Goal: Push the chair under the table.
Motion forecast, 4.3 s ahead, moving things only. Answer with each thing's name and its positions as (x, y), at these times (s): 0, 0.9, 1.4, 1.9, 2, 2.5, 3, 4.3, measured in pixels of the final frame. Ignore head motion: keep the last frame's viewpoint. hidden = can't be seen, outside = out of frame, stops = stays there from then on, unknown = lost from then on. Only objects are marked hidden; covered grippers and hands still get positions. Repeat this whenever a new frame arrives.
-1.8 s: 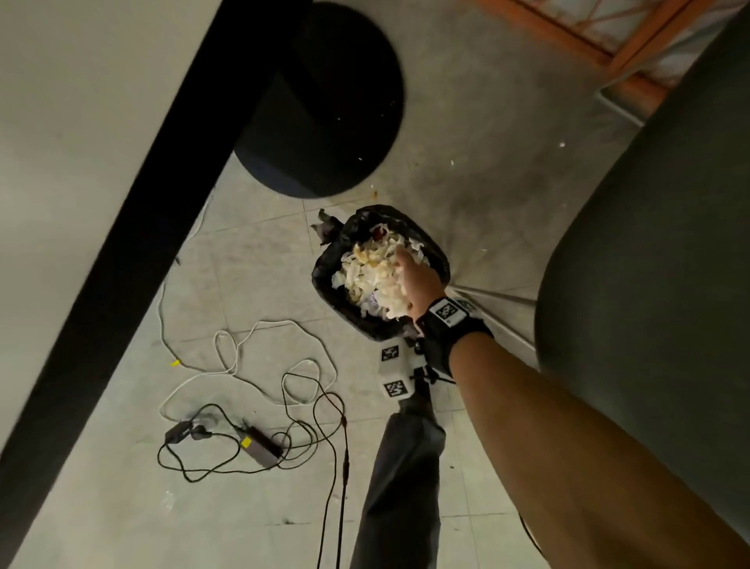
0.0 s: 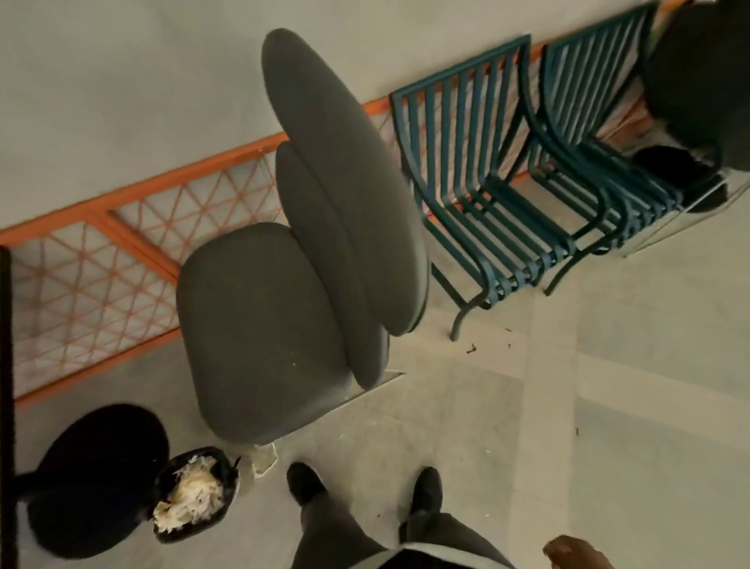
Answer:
gray padded chair: (307, 287) (307, 287) (307, 287) (307, 287) (307, 287) (307, 269) (307, 270) (117, 357)

